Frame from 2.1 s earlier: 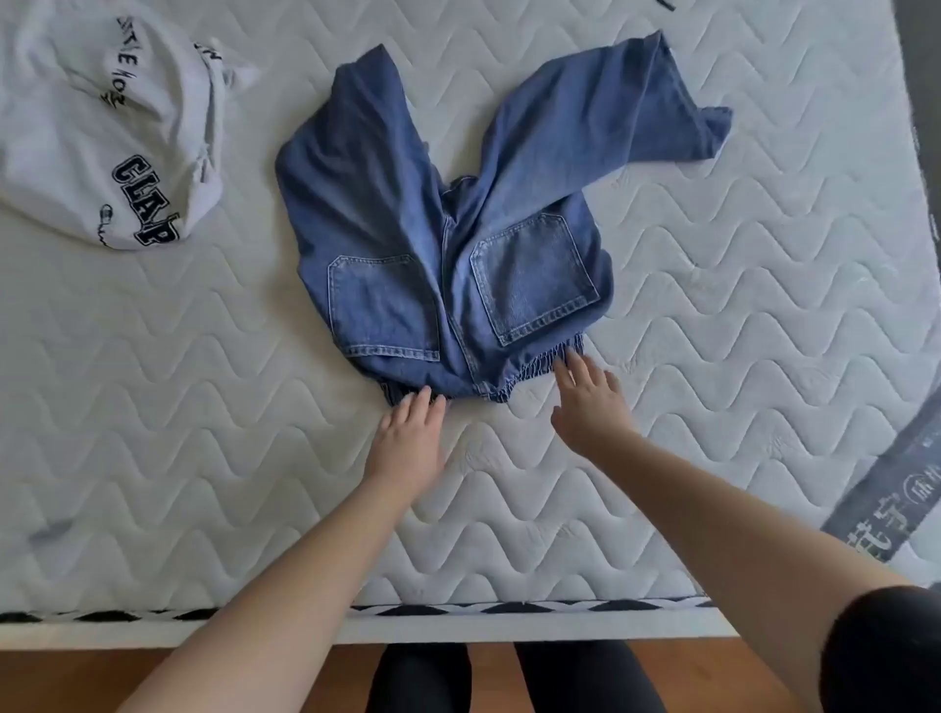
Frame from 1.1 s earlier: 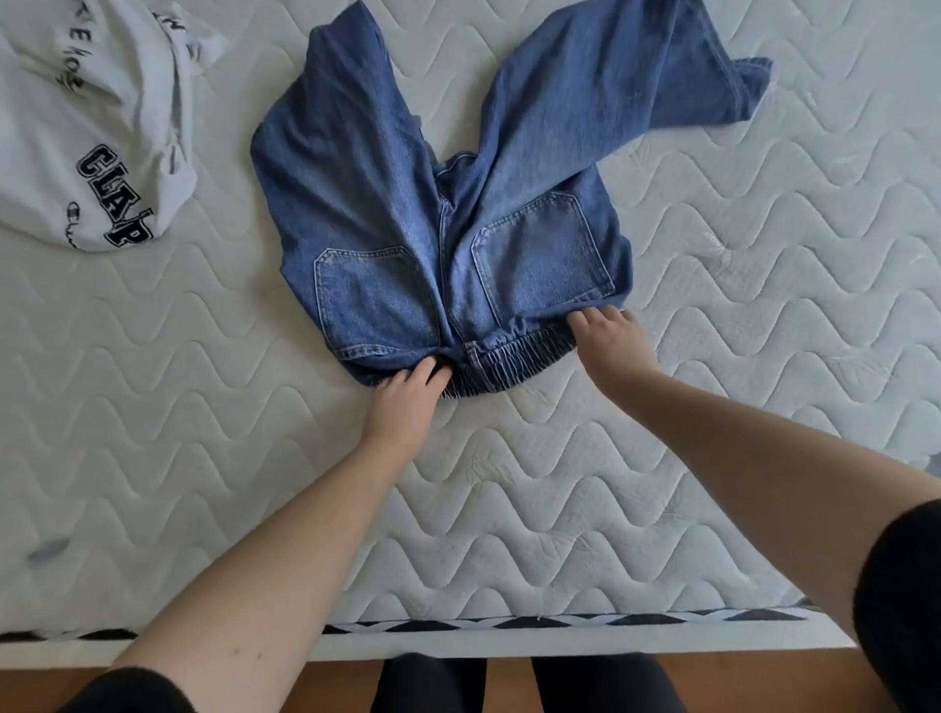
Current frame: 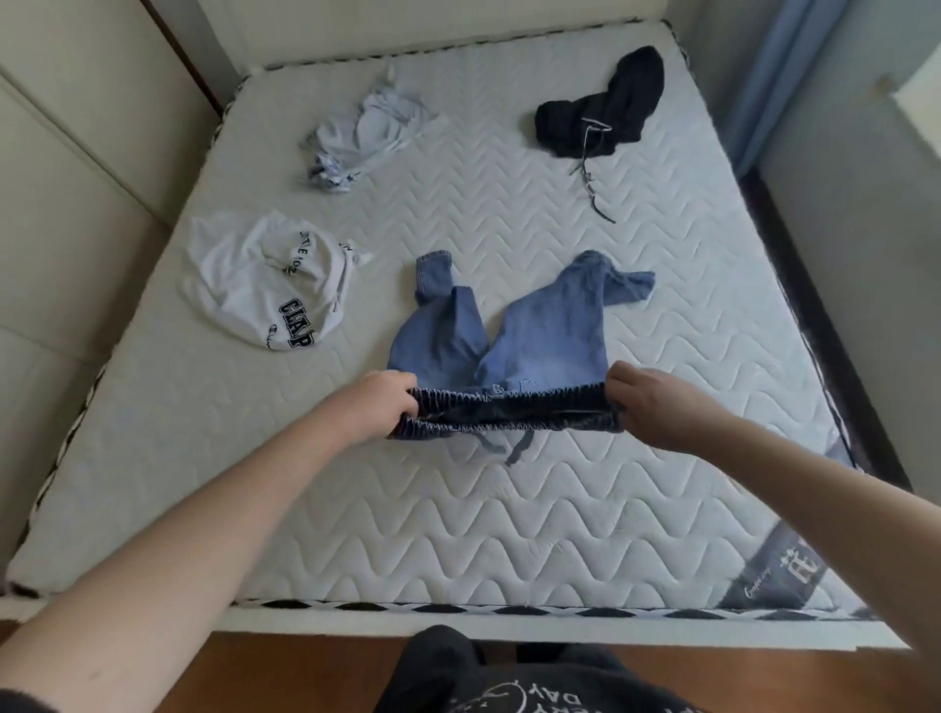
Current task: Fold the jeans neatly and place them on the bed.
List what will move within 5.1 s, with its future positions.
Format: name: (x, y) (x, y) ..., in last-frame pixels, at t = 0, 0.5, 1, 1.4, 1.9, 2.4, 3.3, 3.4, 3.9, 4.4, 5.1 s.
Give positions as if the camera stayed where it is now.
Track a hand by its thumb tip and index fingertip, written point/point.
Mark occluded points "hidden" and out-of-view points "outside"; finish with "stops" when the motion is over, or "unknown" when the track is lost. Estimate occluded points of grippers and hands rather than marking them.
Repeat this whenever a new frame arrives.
blue denim jeans: (507, 360) (488, 415) (450, 331) (422, 227) (413, 113) (429, 94) (396, 167) (395, 175) (392, 192) (417, 216) (481, 262)
left hand: (397, 408)/(416, 413) (323, 384)/(320, 399) (207, 317)/(159, 293) outside unknown
right hand: (627, 409)/(623, 406) (595, 434)/(608, 399) (566, 241)/(585, 222) outside unknown

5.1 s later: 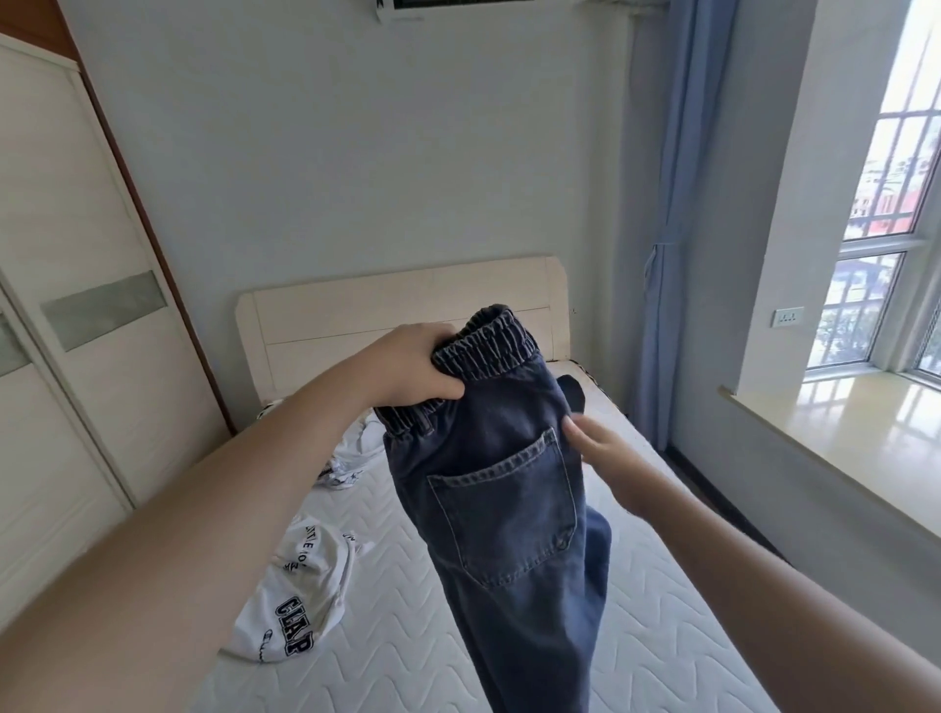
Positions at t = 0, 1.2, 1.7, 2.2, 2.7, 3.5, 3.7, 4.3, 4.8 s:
blue denim jeans: (512, 529) (588, 498) (757, 605) outside outside outside outside outside outside
left hand: (458, 388)/(467, 363) (408, 508)/(418, 467) (592, 610)/(582, 550) outside outside outside outside outside outside
right hand: (557, 416)/(541, 431) (693, 376)/(688, 386) (893, 418)/(903, 420) (761, 606)/(769, 612) (599, 668)/(599, 684) outside outside outside outside

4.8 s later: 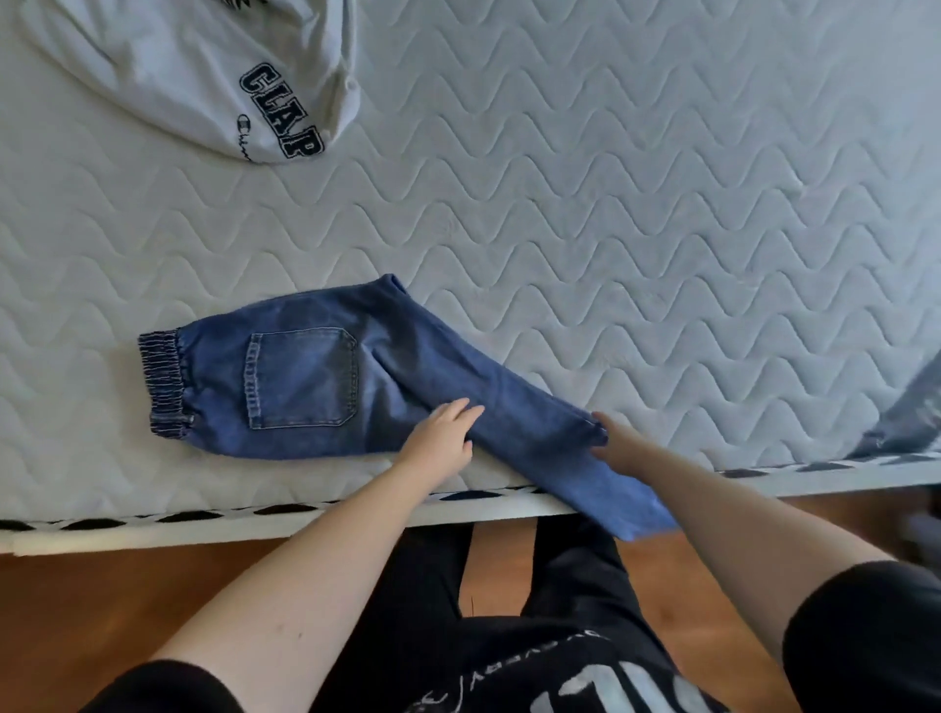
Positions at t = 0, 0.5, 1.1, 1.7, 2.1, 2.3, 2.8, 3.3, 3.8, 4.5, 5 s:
blue denim jeans: (412, 375) (427, 387) (467, 396) (425, 363) (423, 427) (446, 427) (644, 417) (744, 381) (716, 376) (703, 366) (694, 364)
left hand: (468, 435)/(478, 397) (545, 462)/(559, 420) (664, 502)/(692, 438) (601, 415)/(633, 394) (511, 362)/(515, 330) (627, 327)/(586, 239) outside (909, 277)/(890, 284) (827, 276)/(815, 273) (793, 279)/(785, 277) (800, 288)/(792, 288)
right hand: (591, 437)/(593, 440) (667, 487)/(671, 456) (707, 489)/(697, 468) (680, 425)/(697, 384) (671, 370)/(651, 342) (729, 390)/(735, 348) outside (917, 407)/(928, 395) (852, 379)/(852, 394) (826, 391)/(830, 400) (810, 382)/(819, 399)

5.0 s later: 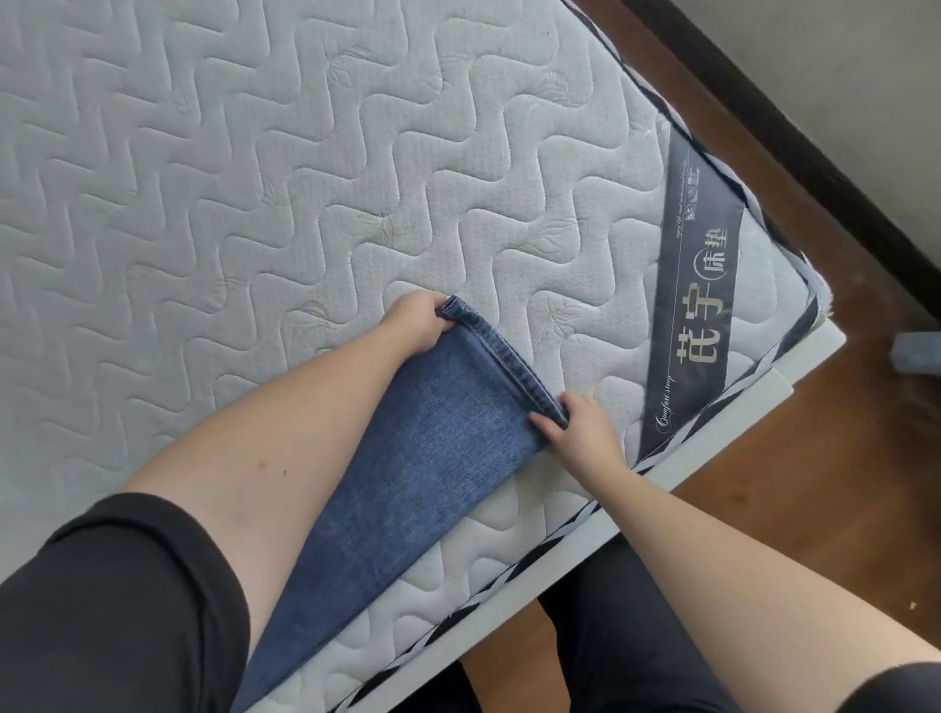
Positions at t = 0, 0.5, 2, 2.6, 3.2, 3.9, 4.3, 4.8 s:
blue denim jeans: (397, 485) (397, 497) (215, 619) (228, 605) (200, 634) (206, 652) (212, 635) (212, 635)
left hand: (453, 322)/(456, 319) (417, 334)/(407, 322) (161, 558)/(152, 524) (155, 536)/(147, 529) (133, 585)/(135, 570) (181, 609)/(179, 598) (186, 602)/(138, 581) (184, 611)/(143, 589)
right hand: (530, 412)/(554, 423) (590, 399)/(617, 409) (213, 528)/(220, 503) (243, 495)/(260, 468) (235, 548)/(234, 530) (213, 585)/(206, 569) (218, 586)/(207, 546) (275, 517)/(278, 465)

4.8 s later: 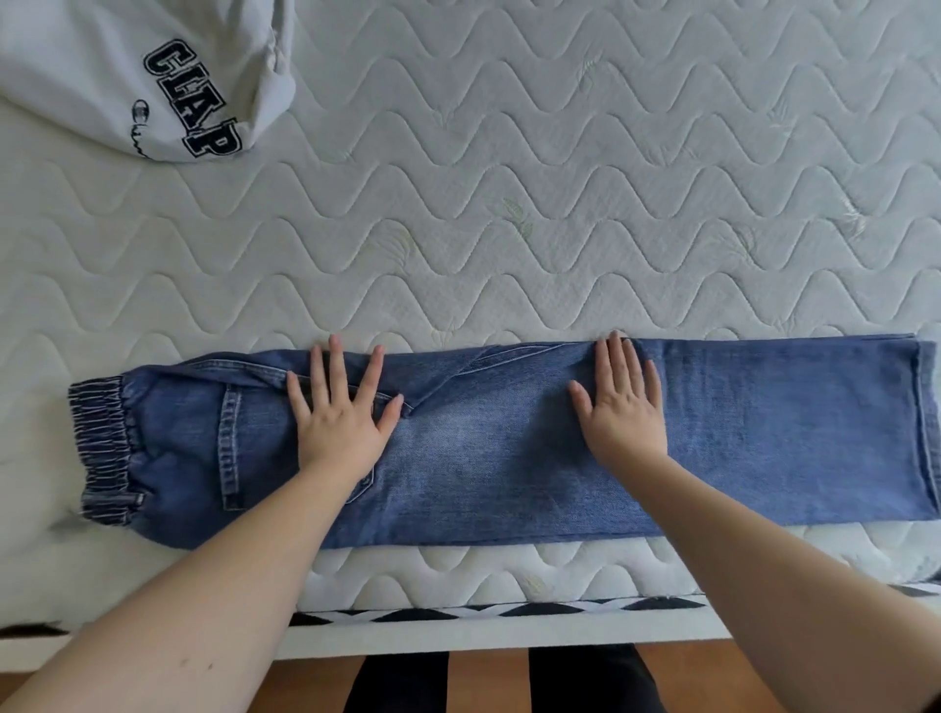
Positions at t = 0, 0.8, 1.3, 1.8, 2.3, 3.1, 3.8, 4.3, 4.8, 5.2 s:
blue denim jeans: (493, 441) (493, 441) (493, 441) (493, 441) (595, 406) (534, 453) (410, 452) (408, 424) (415, 435) (415, 444)
left hand: (395, 398)/(369, 346) (439, 427)/(431, 371) (606, 431)/(617, 377) (711, 469)/(763, 399) (703, 471)/(763, 397) (488, 400)/(496, 340) (389, 419)/(396, 384) (379, 381)/(381, 389) (408, 470)/(391, 490) (400, 505)/(389, 516)
right hand: (576, 382)/(606, 339) (533, 394)/(553, 344) (722, 403)/(753, 369) (863, 428)/(907, 400) (908, 426)/(923, 429) (691, 421)/(710, 358) (435, 438)/(443, 371) (401, 465)/(406, 425) (438, 553)/(435, 477) (526, 537)/(510, 474)

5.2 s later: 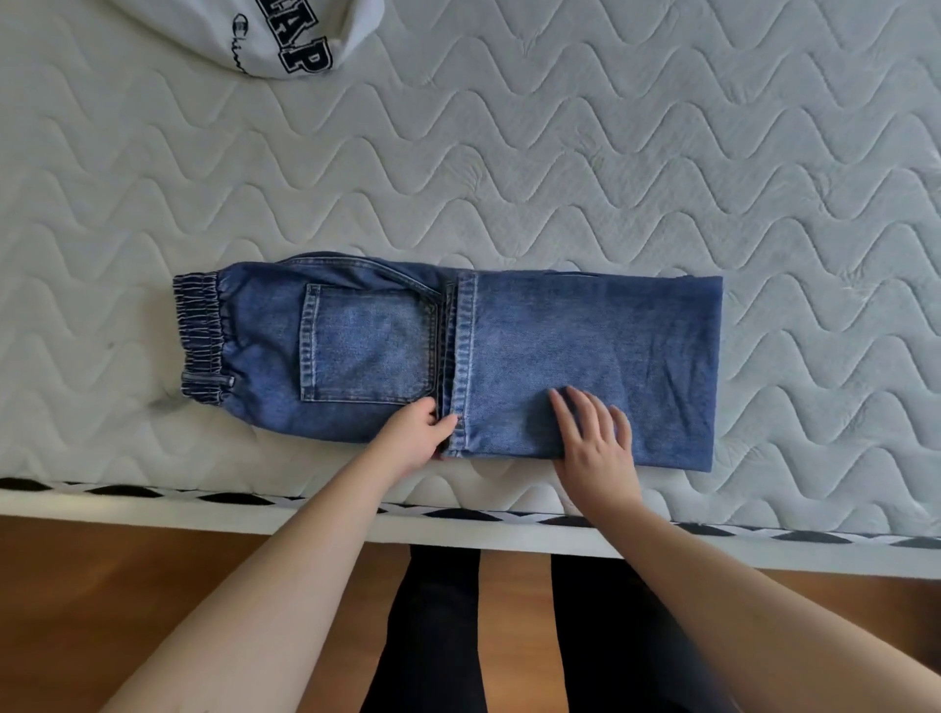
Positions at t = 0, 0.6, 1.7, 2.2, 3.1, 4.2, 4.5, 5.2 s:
blue denim jeans: (470, 365) (474, 363) (562, 391) (596, 388) (555, 375) (495, 370) stops
left hand: (456, 415)/(444, 426) (472, 313)/(440, 304) (705, 312)/(671, 270) (758, 322)/(736, 307) (543, 317)/(554, 310) (258, 330)/(252, 330) (257, 320)/(249, 321) (247, 318)/(234, 307)
right hand: (570, 455)/(560, 397) (692, 462)/(726, 415) (686, 424)/(704, 441) (716, 443)/(729, 465) (619, 324)/(602, 321) (513, 276)/(493, 281) stops

